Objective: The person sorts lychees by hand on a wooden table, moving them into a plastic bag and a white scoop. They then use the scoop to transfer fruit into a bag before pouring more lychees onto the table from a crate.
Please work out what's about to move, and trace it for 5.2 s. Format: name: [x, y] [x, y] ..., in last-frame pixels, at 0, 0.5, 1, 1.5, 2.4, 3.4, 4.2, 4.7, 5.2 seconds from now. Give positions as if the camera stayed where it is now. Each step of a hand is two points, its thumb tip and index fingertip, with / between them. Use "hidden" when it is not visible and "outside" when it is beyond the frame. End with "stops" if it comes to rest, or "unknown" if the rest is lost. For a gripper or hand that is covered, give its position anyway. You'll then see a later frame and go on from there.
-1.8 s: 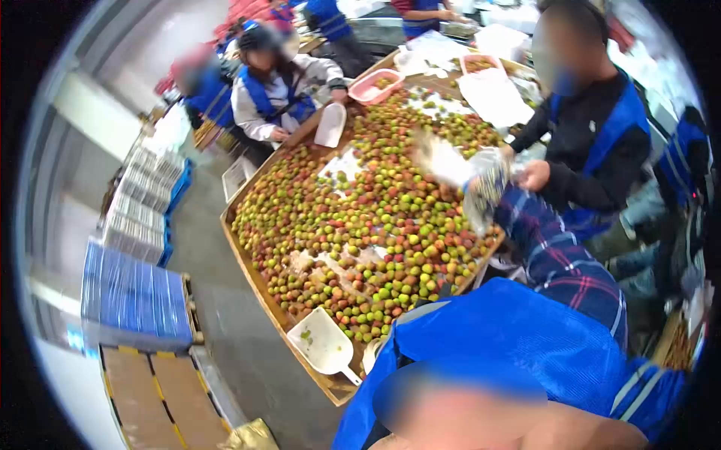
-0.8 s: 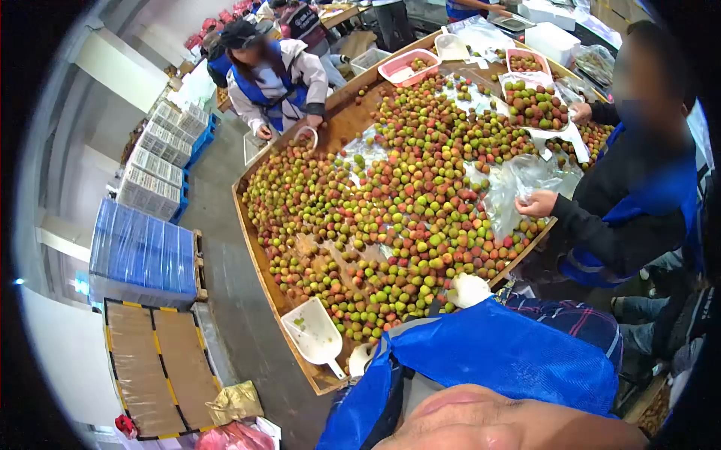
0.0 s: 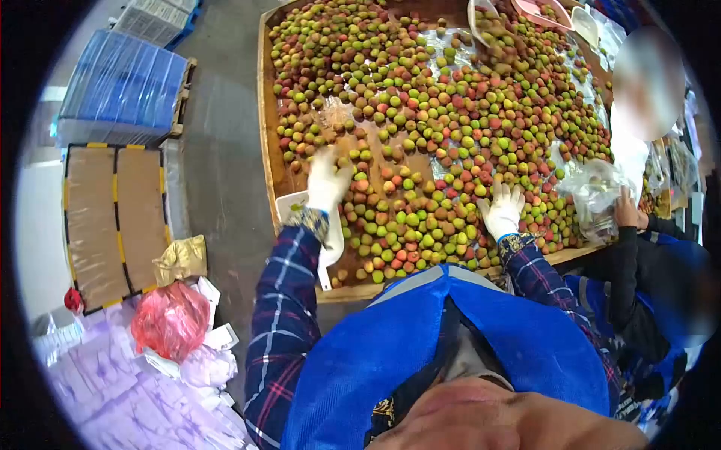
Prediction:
handful of greenish-brown lychees: hidden hidden hidden hidden hidden [435, 258] [452, 273] [495, 284] hidden
left hand: [349, 164]/[338, 148] [309, 64]/[291, 58] [385, 104]/[375, 90] [422, 173]/[421, 163] [409, 130]/[404, 129] [437, 236]/[448, 231] [443, 243]/[455, 256] [447, 224]/[449, 220] [410, 256]/[416, 246]
right hand: [483, 202]/[499, 180] [486, 198]/[495, 172] [486, 200]/[495, 173] [485, 200]/[498, 171] [485, 199]/[500, 174] [455, 263]/[443, 248] [463, 281]/[465, 273] [494, 288]/[493, 277] [487, 331]/[485, 329]

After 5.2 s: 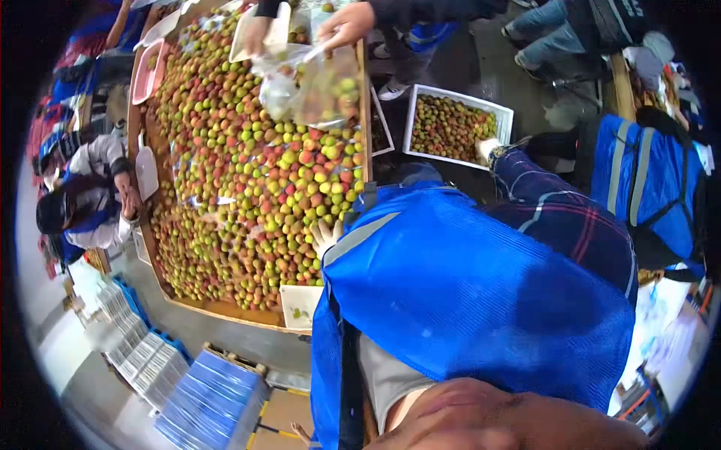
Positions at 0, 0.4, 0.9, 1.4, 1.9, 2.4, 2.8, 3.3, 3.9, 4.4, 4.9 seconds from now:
handful of reddish lychees: hidden hidden hidden hidden hidden [210, 168] [202, 179] [214, 176] [245, 169] [311, 166] hidden
left hand: [347, 233]/[339, 225] [347, 234]/[341, 228] [352, 232]/[347, 227] [322, 233]/[313, 231] [305, 234]/[283, 239] [307, 233]/[282, 237] [308, 234]/[284, 237] [308, 234]/[283, 236] [307, 234]/[283, 237] [308, 235]/[284, 236] [292, 234]/[275, 236]
right hand: [470, 144]/[470, 143] [400, 129]/[406, 117] [362, 153]/[360, 149] [322, 153]/[323, 146] [228, 148]/[222, 145] [208, 170]/[207, 162] [190, 184]/[189, 176] [207, 175]/[212, 178] [230, 163]/[232, 171] [300, 168]/[302, 167] [318, 117]/[310, 98]

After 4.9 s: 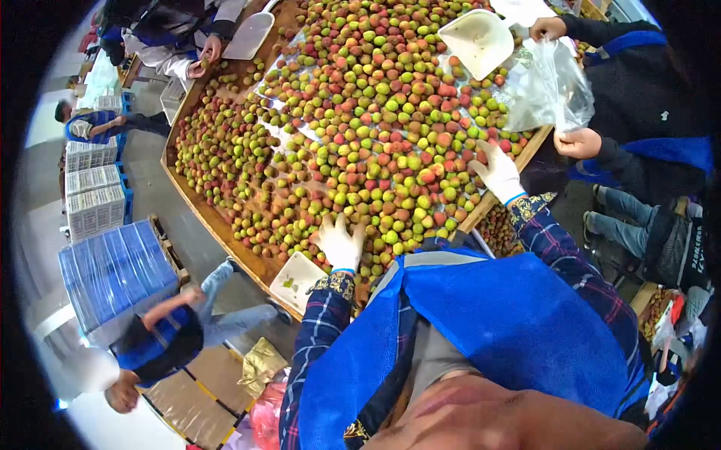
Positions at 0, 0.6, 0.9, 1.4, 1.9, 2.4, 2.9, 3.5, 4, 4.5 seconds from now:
a few brownish lychees: hidden hidden hidden hidden hidden [325, 114] [412, 200] [466, 219] [524, 231] hidden
left hand: [360, 225]/[342, 213] [342, 80]/[325, 74] [336, 106]/[333, 106] [336, 93]/[323, 81] [312, 98]/[310, 95] [339, 115]/[327, 111] [424, 202]/[416, 190] [463, 229]/[457, 215] [463, 246]/[461, 236] [412, 240]/[407, 230]
right hand: [474, 163]/[480, 142] [474, 158]/[482, 141] [474, 162]/[480, 143] [474, 162]/[477, 142] [472, 161]/[478, 143] [473, 161]/[477, 142] [469, 167]/[471, 144] [473, 228]/[470, 212] [514, 225]/[517, 222] [508, 179]/[514, 166]

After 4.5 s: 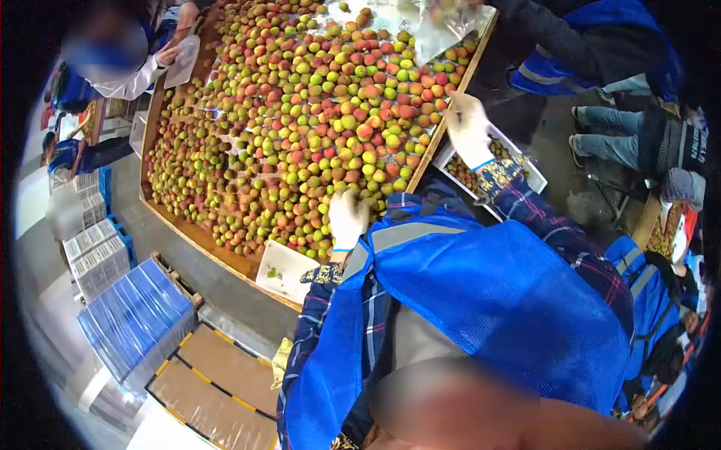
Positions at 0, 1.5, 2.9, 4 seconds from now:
left hand: [365, 200]/[357, 191] [359, 206]/[351, 197] [282, 138]/[271, 132] [266, 149]/[247, 145]
right hand: [447, 110]/[450, 94] [405, 121]/[403, 104] stops

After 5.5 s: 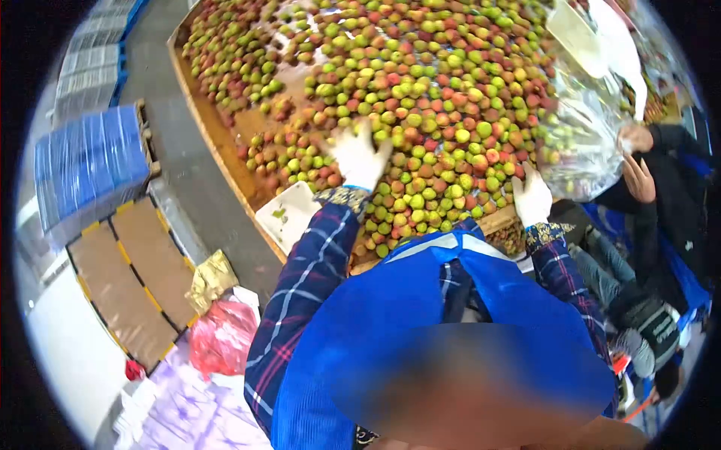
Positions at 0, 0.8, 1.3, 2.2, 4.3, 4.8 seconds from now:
white plastic scoop: [290, 216] [301, 224] [297, 215] [309, 228] [263, 156] [351, 87]
left hand: [386, 141]/[367, 120] [331, 268]/[317, 269] [327, 250]/[326, 247] [297, 265]/[298, 277] [303, 203]/[285, 204] [371, 151]/[352, 139]
right hand: [517, 178]/[526, 164] [514, 178]/[524, 163] [515, 182]/[524, 168] [515, 178]/[523, 164] [536, 169]/[541, 160] [536, 169]/[541, 161]

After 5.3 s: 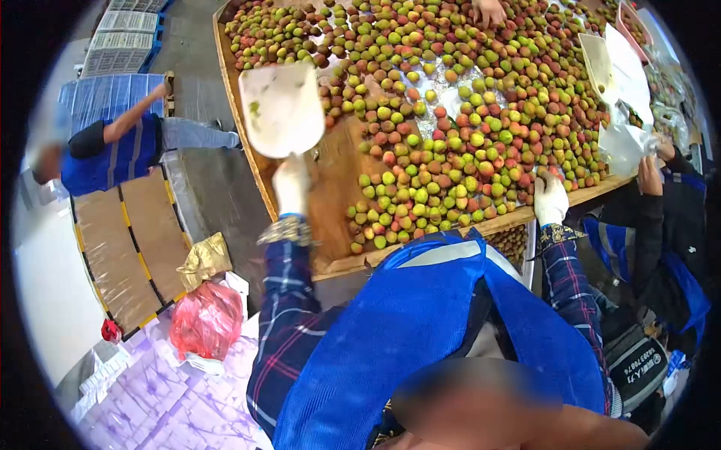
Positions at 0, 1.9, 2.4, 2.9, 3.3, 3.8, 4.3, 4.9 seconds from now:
white plastic scoop: [282, 110] [389, 105] [345, 149] [269, 135] [375, 89] [319, 101] [295, 94] [271, 103]
left hand: [300, 156]/[309, 168] [393, 167]/[404, 166] [363, 192]/[370, 191] [312, 152]/[311, 152] [394, 141]/[388, 134] [359, 190]/[352, 170] [282, 207]/[261, 210] [281, 207]/[265, 209]
right hand: [539, 178]/[544, 172] [540, 183]/[548, 172] [533, 172]/[540, 156] [447, 219]/[443, 198] [412, 215]/[416, 196] [353, 147]/[364, 143] [320, 76]/[327, 65] [296, 88]/[299, 77]

